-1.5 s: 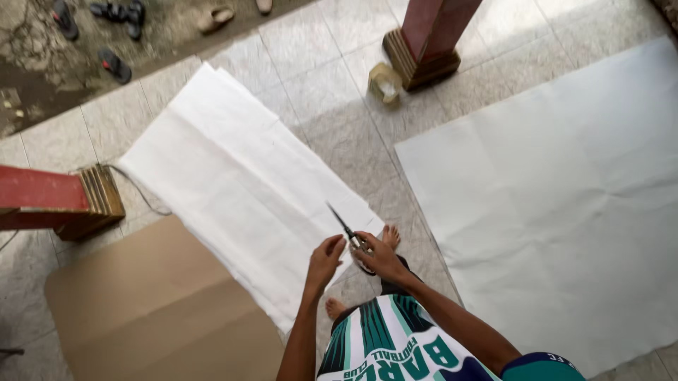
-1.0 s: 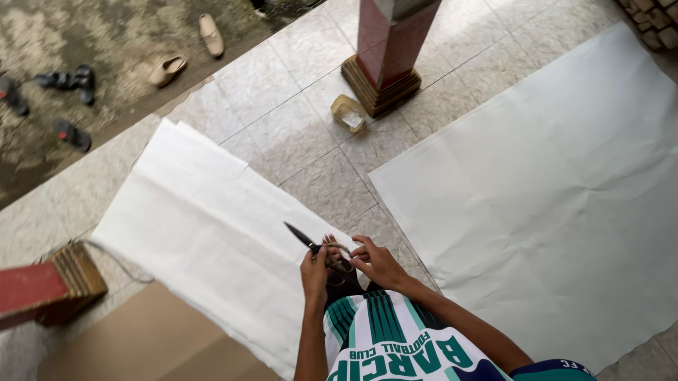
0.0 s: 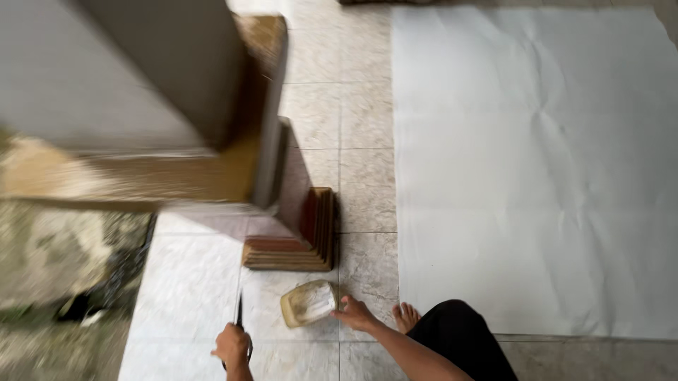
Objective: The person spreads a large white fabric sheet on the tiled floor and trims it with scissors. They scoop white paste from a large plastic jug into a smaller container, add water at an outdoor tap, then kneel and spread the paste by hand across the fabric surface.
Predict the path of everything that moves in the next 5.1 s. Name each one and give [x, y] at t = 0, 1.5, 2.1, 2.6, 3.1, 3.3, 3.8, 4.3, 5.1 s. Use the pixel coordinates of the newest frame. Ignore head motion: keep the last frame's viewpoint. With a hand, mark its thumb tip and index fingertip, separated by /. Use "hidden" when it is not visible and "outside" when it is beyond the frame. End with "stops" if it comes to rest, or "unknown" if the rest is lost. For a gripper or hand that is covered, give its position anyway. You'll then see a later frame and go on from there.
black scissors: [239, 326] [288, 255] hidden hidden hidden hidden hidden hidden hidden
small yellowish plastic container: [309, 303] [416, 230] outside outside outside outside outside outside outside
left hand: [242, 331]/[237, 328] [373, 223]/[372, 233] [379, 10]/[365, 38] outside outside outside outside outside outside
right hand: [322, 310]/[339, 294] [463, 235]/[456, 228] outside outside outside outside outside outside outside

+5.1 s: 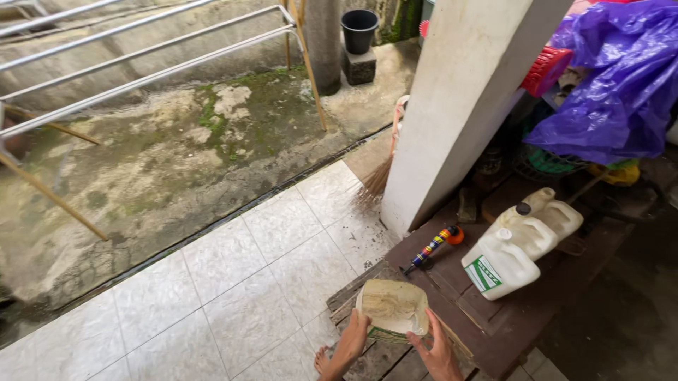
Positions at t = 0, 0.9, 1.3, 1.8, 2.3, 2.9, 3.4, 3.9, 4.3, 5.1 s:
small yellowish plastic container: [393, 308] [438, 321] [438, 297] [447, 290] stops
white plastic jug with green label: [499, 266] [499, 266] [499, 266] [495, 268] [513, 310] [496, 342] [501, 349] [494, 340] stops
white jug cap: [504, 234] [504, 234] [504, 234] [505, 233] [499, 247] [477, 273] hidden hidden hidden [400, 294]
left hand: [366, 316]/[360, 311] [417, 322]/[422, 327] [422, 293]/[426, 300] [445, 282]/[430, 278] [466, 272]/[457, 255] [462, 294]/[481, 273] [477, 296]/[463, 293] [464, 295]/[484, 287] [477, 299]/[478, 277] [383, 287]/[391, 299]
right hand: [410, 329]/[428, 309] [486, 342]/[501, 328] [491, 298]/[531, 289] [490, 279]/[527, 265] [516, 330]/[559, 294] [495, 359]/[534, 321] [506, 367]/[537, 322] [494, 360]/[523, 318] [496, 362]/[526, 319] [488, 347]/[511, 304]

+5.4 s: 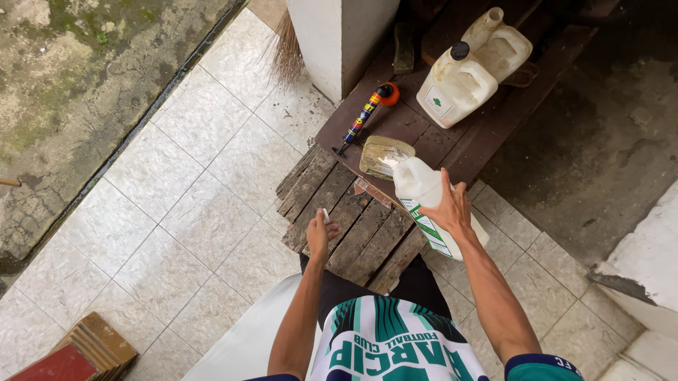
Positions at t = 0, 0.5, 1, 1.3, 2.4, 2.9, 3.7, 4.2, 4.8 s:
white plastic jug with green label: [432, 203] [432, 204] [433, 208] [434, 209] [431, 212] [437, 210] [443, 192] [441, 186] [436, 175]
white jug cap: [324, 215] [344, 205] [341, 209] [340, 210] [393, 168] [398, 162] [408, 152] [419, 127] [412, 104]
left hand: [319, 201]/[329, 210] [341, 193]/[347, 202] [339, 198]/[345, 208] [339, 199]/[345, 209] [394, 172]/[392, 166] [388, 171]/[378, 170] [405, 159]/[404, 140] [414, 130]/[413, 111] [405, 106]/[396, 82]
right hand: [420, 211]/[444, 164] [417, 213]/[441, 166] [419, 214]/[443, 168] [419, 216]/[444, 169] [428, 236]/[458, 193] [434, 233]/[460, 184] [444, 221]/[483, 169] [434, 209]/[488, 163] [437, 198]/[501, 146]

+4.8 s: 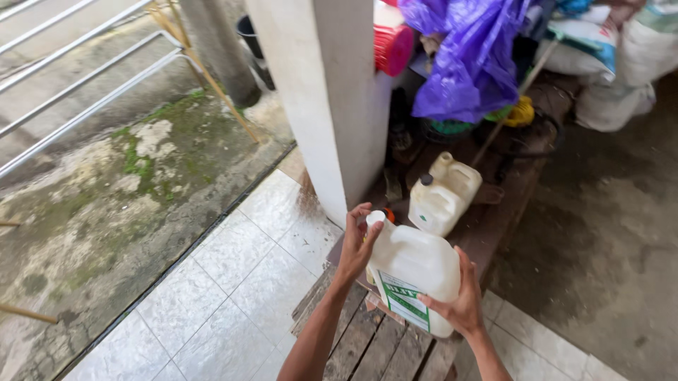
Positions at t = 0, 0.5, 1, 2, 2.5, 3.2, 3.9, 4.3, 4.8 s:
small yellowish plastic container: hidden hidden hidden [385, 274] [362, 286] [266, 302] [229, 214] [198, 155] [209, 87]
white plastic jug with green label: [414, 275] [380, 279] [376, 285] [428, 234] [426, 254] [421, 253] [421, 253] [421, 253] hidden
white jug cap: [376, 219] [329, 233] [318, 254] [402, 203] [411, 223] [407, 222] hidden hidden hidden
left hand: [378, 223]/[371, 209] [327, 234]/[320, 214] [321, 258]/[297, 231] [390, 281]/[385, 290] [359, 299]/[354, 298] [266, 319]/[265, 313] [179, 242]/[182, 239] [177, 177]/[184, 181] [202, 100]/[211, 110]
right hand: [420, 295]/[457, 248] [390, 298]/[408, 241] [390, 307]/[401, 248] [425, 252]/[453, 220] [420, 269]/[453, 251] [297, 287]/[299, 293] [255, 216]/[260, 222] [224, 164]/[231, 174] [224, 101]/[240, 114]

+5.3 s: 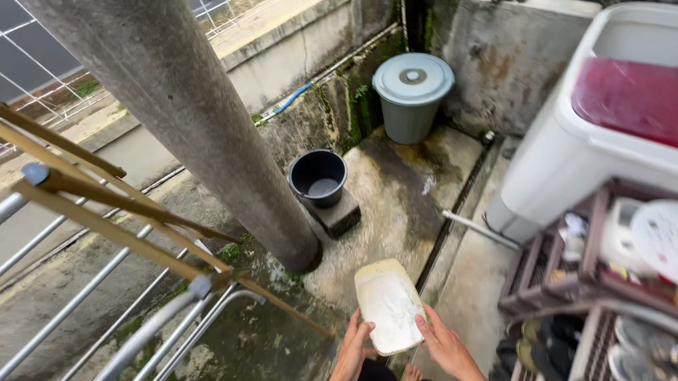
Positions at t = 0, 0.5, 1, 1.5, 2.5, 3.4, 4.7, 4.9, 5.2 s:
small yellowish plastic container: [391, 307] [399, 183] [422, 119] [434, 89] [424, 71] [410, 81] [392, 77] stops
left hand: [370, 321]/[361, 309] [382, 191]/[373, 191] [409, 129]/[402, 133] [424, 99]/[422, 98] [418, 71]/[409, 84] [404, 83]/[392, 103] [389, 79]/[374, 98] stops
right hand: [420, 320]/[427, 307] [420, 184]/[424, 180] [432, 115]/[441, 108] [446, 81]/[450, 79] [431, 65]/[434, 62] [417, 71]/[420, 66] outside outside outside

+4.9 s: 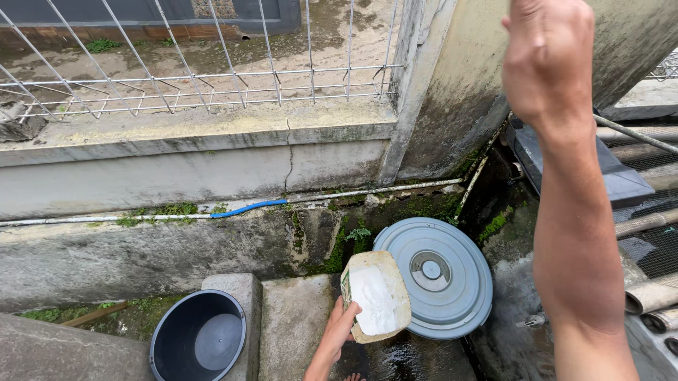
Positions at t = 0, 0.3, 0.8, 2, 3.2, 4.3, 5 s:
small yellowish plastic container: [376, 295] [379, 298] [382, 299] [380, 314] [398, 309] [421, 313] [416, 306]
left hand: [359, 308]/[337, 298] [363, 309]/[341, 301] [364, 311]/[344, 301] [364, 322]/[346, 317] [381, 313]/[373, 304] [404, 314]/[393, 301] [396, 310]/[385, 299]

